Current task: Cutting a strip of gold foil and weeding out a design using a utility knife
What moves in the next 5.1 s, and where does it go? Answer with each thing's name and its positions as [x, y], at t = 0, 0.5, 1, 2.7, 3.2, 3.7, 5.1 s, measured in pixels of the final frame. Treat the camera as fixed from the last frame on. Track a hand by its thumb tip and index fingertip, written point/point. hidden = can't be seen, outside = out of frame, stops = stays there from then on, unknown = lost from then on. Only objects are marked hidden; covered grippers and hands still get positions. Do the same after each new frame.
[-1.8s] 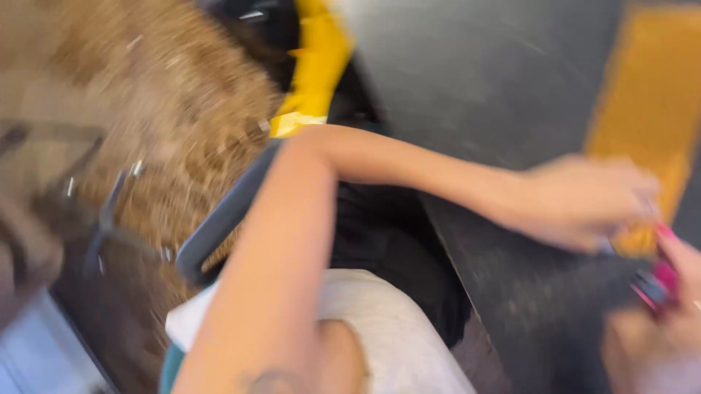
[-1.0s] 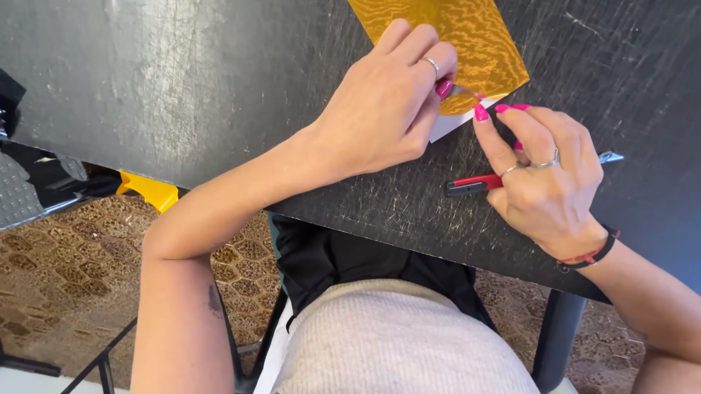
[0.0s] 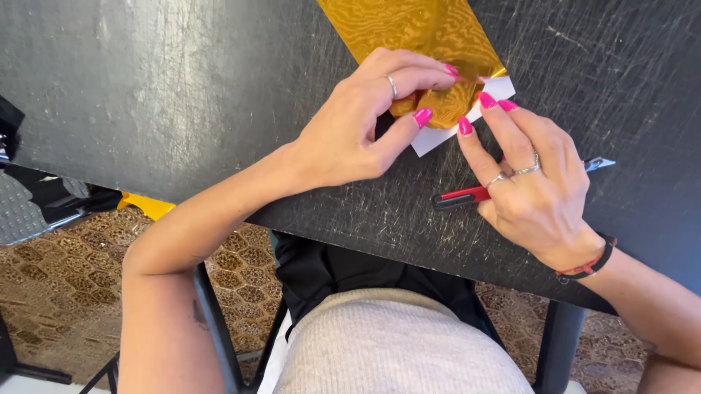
gold foil strip with white backing: [414, 27] [401, 26] [403, 40] [390, 29] [352, 16] [424, 47] [463, 25]
red utility knife: [517, 185] [520, 162] [505, 167] [493, 180] [565, 214] [654, 255] [609, 92]
left hand: [423, 114]/[454, 83] [425, 124]/[441, 89] [416, 115]/[451, 93] [417, 134]/[445, 96] [413, 118]/[444, 120] [456, 159]/[491, 131] [439, 116]/[497, 73]
right hand: [509, 162]/[462, 127] [505, 128]/[465, 102] [442, 136]/[424, 134] [476, 162]/[426, 143] unknown

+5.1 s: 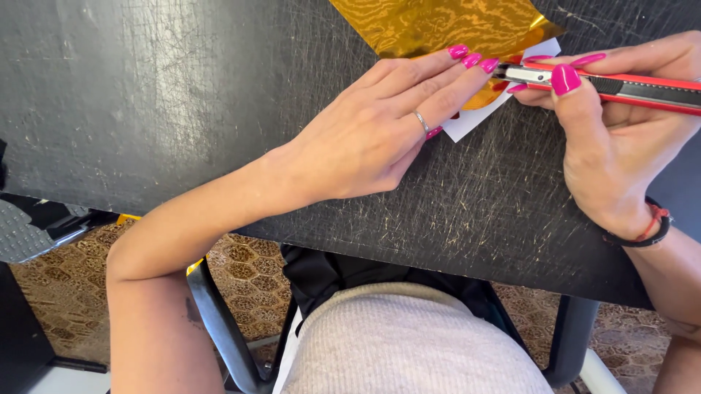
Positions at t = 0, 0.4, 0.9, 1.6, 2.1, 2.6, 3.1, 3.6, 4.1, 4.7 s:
gold foil strip with white backing: [444, 20] [444, 22] [444, 17] [438, 10] stops
left hand: [424, 121]/[484, 74] [428, 127]/[485, 68] [427, 129]/[488, 70] [424, 131]/[483, 68] [423, 132]/[483, 66] [423, 132]/[483, 66] [422, 132]/[480, 68] [414, 143]/[483, 66] [411, 130]/[482, 60] [408, 133]/[484, 65]
right hand: [562, 55]/[558, 70] [563, 65]/[596, 66] [563, 64]/[593, 69] [562, 62]/[582, 67] [557, 51]/[543, 65] [551, 61]/[560, 71] [555, 53]/[546, 68] [548, 66]/[567, 74] [556, 56]/[546, 74] [552, 64]/[581, 69]

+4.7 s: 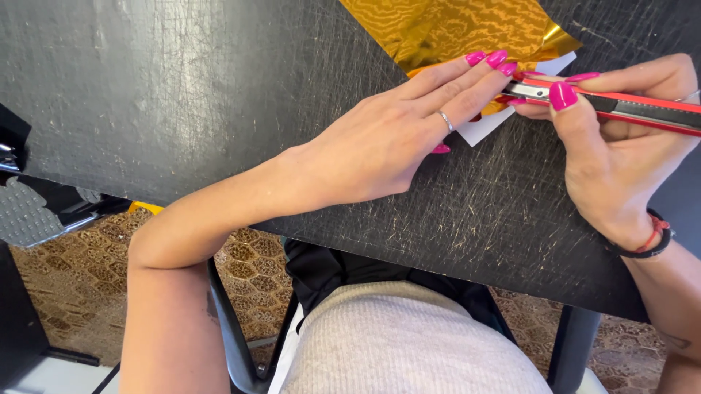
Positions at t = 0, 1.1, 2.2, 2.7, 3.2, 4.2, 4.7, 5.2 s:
gold foil strip with white backing: [456, 24] [452, 20] [478, 29] [476, 29] [470, 28] [475, 27] [472, 13] [460, 15]
red utility knife: [616, 105] [621, 113] [627, 122] [623, 120] [615, 116] [620, 113] [636, 112] [634, 110]
left hand: [423, 137]/[502, 75] [426, 138]/[507, 86] [458, 143]/[512, 88] [502, 132]/[515, 86] [463, 129]/[514, 75] [465, 133]/[518, 64] [455, 117]/[518, 62] [454, 110]/[517, 56]
right hand: [567, 78]/[595, 84] [559, 85]/[589, 95] [555, 94]/[583, 104] [552, 96]/[581, 99] [553, 95]/[579, 100] [569, 93]/[595, 98] [586, 91]/[599, 95] [614, 74]/[630, 92]

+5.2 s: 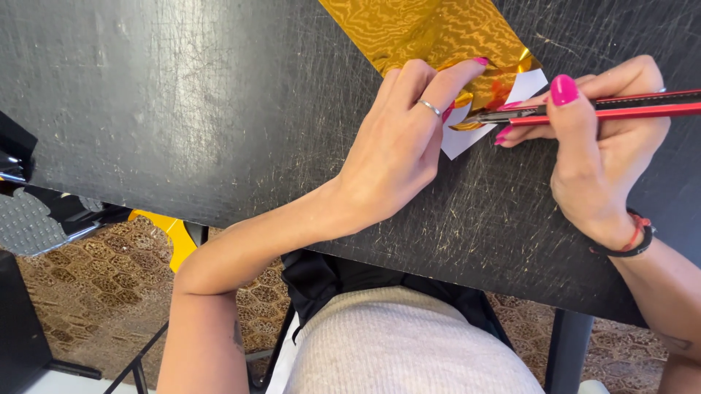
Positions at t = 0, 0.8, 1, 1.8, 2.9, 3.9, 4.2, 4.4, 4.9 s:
gold foil strip with white backing: [425, 27] [418, 26] [421, 30] [421, 29] [423, 23] [416, 23] [416, 23] [412, 21] [404, 19]
red utility knife: [586, 111] [525, 149] [526, 149] [530, 150] [534, 149] [525, 146] [521, 154] stops
left hand: [427, 115]/[477, 64] [423, 119]/[462, 76] [415, 124]/[472, 85] [433, 124]/[474, 77] [437, 100]/[458, 63] [473, 140]/[433, 148] [439, 127]/[473, 126] [448, 136]/[470, 127] [432, 128]/[472, 125]
right hand: [565, 78]/[582, 95] [511, 124]/[473, 86] [509, 122]/[471, 87] [509, 134]/[474, 84] [494, 122]/[480, 91] [499, 120]/[485, 118] [508, 138]/[516, 152] [512, 142]/[447, 107] [503, 134]/[460, 125]

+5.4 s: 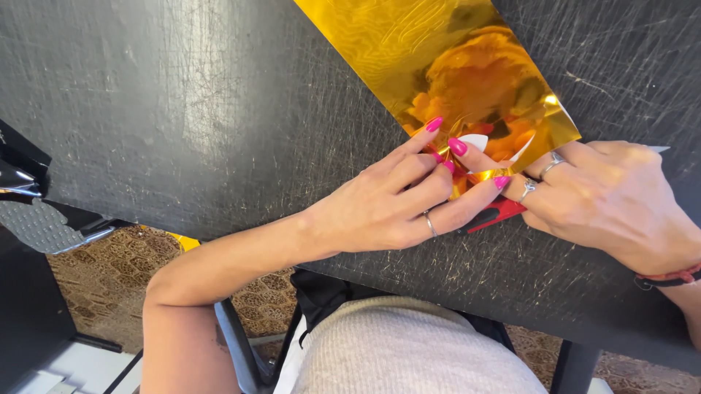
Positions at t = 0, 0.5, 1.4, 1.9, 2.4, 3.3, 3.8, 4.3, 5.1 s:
gold foil strip with white backing: [436, 60] [438, 59] [454, 66] [456, 76] [453, 75] [451, 61] [452, 63] [448, 60] [430, 76]
red utility knife: [548, 196] [549, 194] [564, 208] [565, 212] [557, 209] [543, 190] [546, 195] [545, 199] [568, 212]
left hand: [452, 181]/[496, 182] [450, 178]/[483, 177] [439, 159]/[493, 157] [449, 161]/[484, 136] [445, 151]/[475, 120] [435, 157]/[482, 137] [436, 145]/[480, 119] [435, 141]/[475, 102] [487, 109]/[498, 65]
right hand: [528, 176]/[487, 169] [547, 177]/[517, 183] [510, 222]/[498, 175] [512, 234]/[497, 172] [513, 211]/[482, 170] [529, 159]/[472, 138] [493, 151]/[467, 135] [537, 161]/[478, 126] [575, 174]/[520, 133]

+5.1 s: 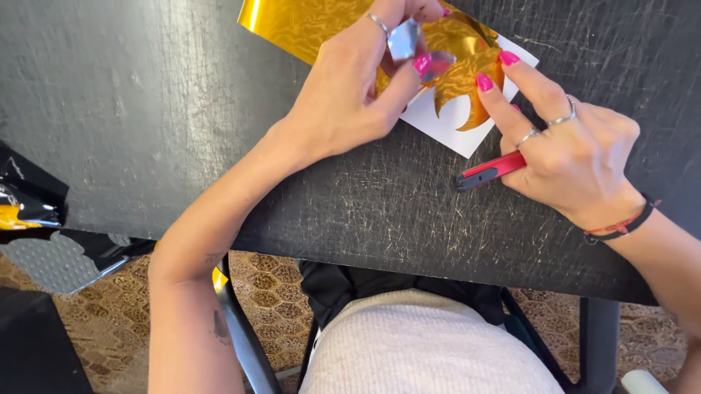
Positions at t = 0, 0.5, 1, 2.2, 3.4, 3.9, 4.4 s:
gold foil strip with white backing: [389, 49] [388, 54] [373, 48] [385, 41] [378, 34] [375, 32] [371, 34]
red utility knife: [537, 154] [532, 156] [670, 135] [643, 53] [619, 46] [605, 57] [600, 65]
left hand: [438, 61]/[439, 23] [450, 19]/[447, 19] [457, 57]/[446, 33] [452, 81]/[500, 31] [457, 85]/[485, 20] [454, 86]/[478, 14] [454, 86]/[480, 18]
right hand: [537, 121]/[479, 91] [529, 120]/[483, 92] [670, 143]/[682, 86] [568, 33]/[575, 39] [564, 28]/[563, 45] [523, 58]/[577, 36] [531, 44]/[531, 57]

